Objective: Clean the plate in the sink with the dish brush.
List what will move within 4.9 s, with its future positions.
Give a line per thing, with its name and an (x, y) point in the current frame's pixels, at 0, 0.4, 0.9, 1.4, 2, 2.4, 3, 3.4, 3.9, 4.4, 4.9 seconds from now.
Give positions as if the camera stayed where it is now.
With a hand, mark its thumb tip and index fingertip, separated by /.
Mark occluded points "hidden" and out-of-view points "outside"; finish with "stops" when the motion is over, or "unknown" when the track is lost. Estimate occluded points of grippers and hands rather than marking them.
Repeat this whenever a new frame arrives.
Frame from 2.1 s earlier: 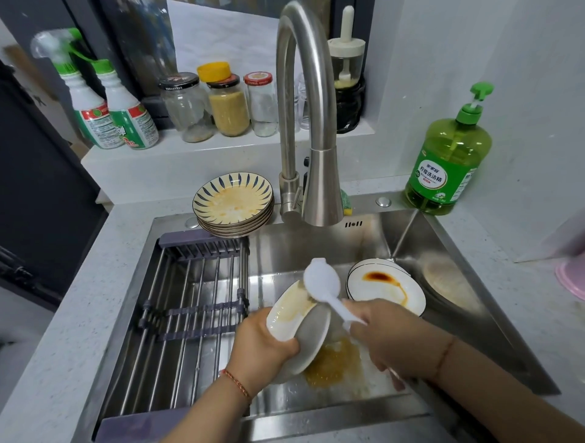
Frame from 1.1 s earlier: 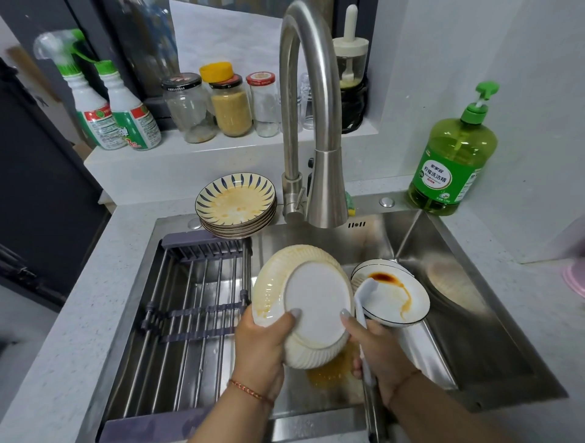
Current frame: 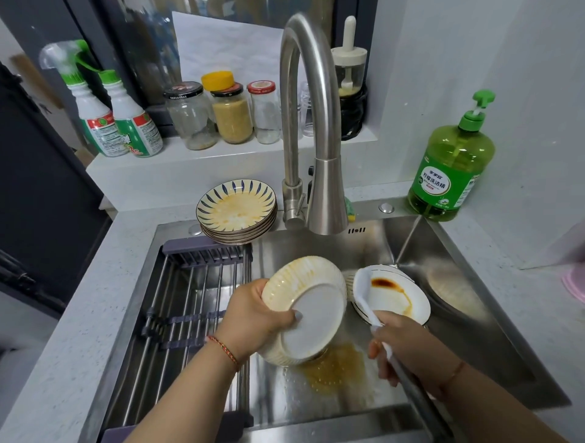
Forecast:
white dish brush with dark handle: (384, 340) (344, 347) (341, 344) (359, 330) (367, 345) (371, 330) (384, 317) (367, 323) (388, 326) (357, 320) (328, 340)
ribbed white plate with dark rim: (304, 311) (306, 315) (306, 319) (298, 319) (286, 301) (304, 313) (306, 334) (303, 317) (308, 323) stops
left hand: (299, 319)/(287, 300) (300, 324)/(294, 313) (301, 327)/(295, 317) (294, 328)/(291, 313) (283, 306)/(266, 291) (288, 307)/(280, 288) (299, 336)/(291, 311) (301, 323)/(293, 300) (302, 333)/(292, 315) (298, 333)/(289, 316) (302, 328)/(295, 305)
right hand: (374, 331)/(366, 336) (335, 346)/(311, 312) (333, 337)/(316, 331) (353, 328)/(355, 345) (352, 325)/(350, 330) (338, 310)/(345, 311) (361, 305)/(356, 293) (356, 313)/(334, 287) (375, 314)/(356, 295) (347, 316)/(325, 284) (316, 332)/(296, 288)

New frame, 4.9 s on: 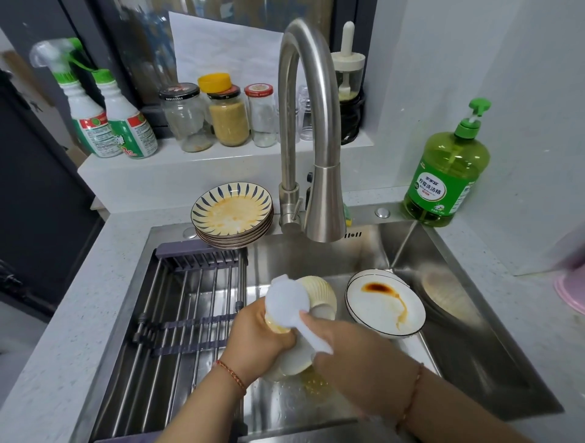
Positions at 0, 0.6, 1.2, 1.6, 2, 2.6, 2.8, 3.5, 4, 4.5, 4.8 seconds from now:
white dish brush with dark handle: (324, 349) (373, 342) (378, 325) (377, 353) (327, 347) (323, 364) (360, 332) (377, 331) (385, 341) (398, 340) (400, 336)
ribbed white plate with dark rim: (301, 329) (294, 308) (313, 345) (294, 319) (311, 324) (303, 323) (295, 321) (304, 323) (316, 309) (333, 309) (340, 302)
left hand: (298, 336)/(292, 312) (289, 321)/(268, 294) (296, 343)/(295, 311) (287, 333)/(275, 304) (301, 342)/(296, 322) (295, 339)/(289, 315) (290, 335)/(284, 310) (297, 338)/(291, 311) (307, 335)/(303, 314) (307, 327)/(323, 330) (282, 307)/(296, 307)
right hand: (312, 340)/(293, 295) (344, 312)/(351, 325) (340, 325)/(348, 302) (366, 338)/(363, 351) (320, 346)/(291, 322) (312, 349)/(292, 316) (357, 329)/(345, 329) (372, 323)/(375, 338) (374, 319)/(370, 327) (377, 312)/(379, 320) (382, 307)/(380, 309)

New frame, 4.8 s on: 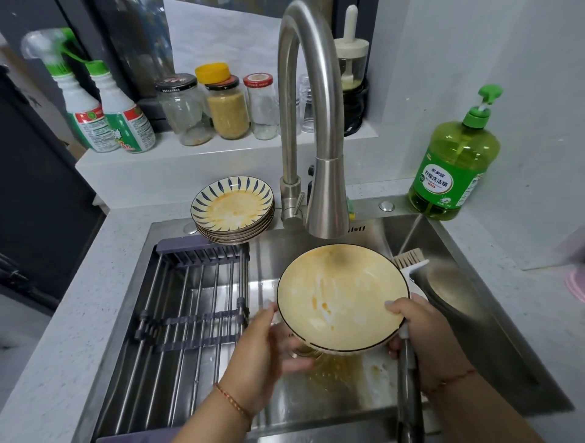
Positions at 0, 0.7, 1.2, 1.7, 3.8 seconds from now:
white dish brush with dark handle: (405, 333) (362, 359) (345, 331) (334, 320) (451, 362)
ribbed white plate with dark rim: (343, 299) (307, 309) (325, 317) (318, 309) (233, 199)
left hand: (284, 305)/(298, 304) (278, 291)/(280, 277) (292, 290)/(298, 278) (280, 287)/(291, 282) (312, 289)/(313, 295)
right hand: (387, 304)/(384, 306) (351, 348)/(335, 316) (329, 318)/(317, 278) (324, 310)/(314, 273) (438, 361)/(427, 365)

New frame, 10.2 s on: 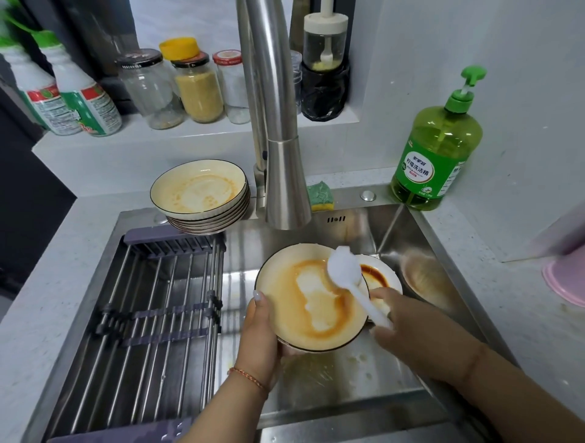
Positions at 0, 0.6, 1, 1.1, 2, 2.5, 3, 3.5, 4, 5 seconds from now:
white dish brush with dark handle: (384, 322) (387, 325) (376, 326) (371, 327) (358, 320) (343, 327) (368, 324) (371, 317) (367, 298) (316, 333)
dark-rimmed white plate with brown sauce stain: (312, 298) (319, 304) (315, 305) (311, 306) (293, 309) (290, 312) (289, 310) (299, 317) (300, 324) (280, 317)
left hand: (258, 287)/(280, 284) (261, 288)/(296, 295) (316, 371)/(319, 330) (312, 373)/(324, 341) (286, 331)/(281, 317) (283, 336)/(278, 327) (279, 334)/(274, 318) (285, 324)/(273, 287) (288, 329)/(292, 299) (273, 330)/(266, 321)
right hand: (375, 325)/(364, 306) (359, 298)/(367, 307) (354, 311)/(357, 313) (348, 315)/(349, 316) (351, 305)/(336, 280) (337, 315)/(327, 279) (358, 313)/(349, 319) (334, 307)/(343, 298) (328, 311)/(334, 277) (308, 319)/(292, 286)

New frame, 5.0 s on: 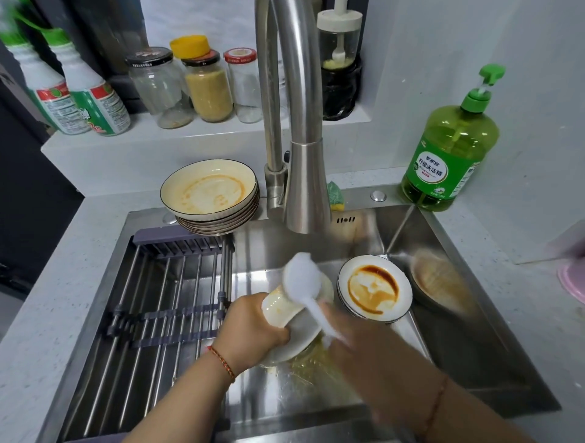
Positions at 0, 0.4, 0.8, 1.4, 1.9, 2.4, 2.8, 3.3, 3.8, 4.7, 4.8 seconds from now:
white dish brush with dark handle: (335, 338) (375, 327) (371, 331) (387, 323) (377, 339) (391, 309) (370, 351) (358, 332) (343, 342) (374, 350) (370, 334)
dark-rimmed white plate with brown sauce stain: (294, 320) (301, 317) (296, 312) (311, 320) (319, 299) (322, 329) (289, 311) (288, 311) (287, 317) (285, 300) (290, 307)
left hand: (288, 333)/(281, 324) (287, 337)/(282, 325) (287, 331)/(282, 318) (297, 342)/(290, 330) (314, 325)/(295, 290) (311, 330)/(309, 291) (285, 323)/(275, 295) (282, 324)/(276, 300) (274, 334)/(271, 322) (275, 320)/(262, 285) (283, 325)/(272, 291)
right hand: (327, 324)/(309, 289) (364, 313)/(348, 291) (359, 321)/(343, 293) (373, 309)/(357, 290) (346, 318)/(347, 315) (349, 319)/(358, 281) (364, 340)/(347, 327) (344, 323)/(329, 306) (328, 325)/(315, 294) (360, 342)/(348, 344) (357, 323)/(346, 326)

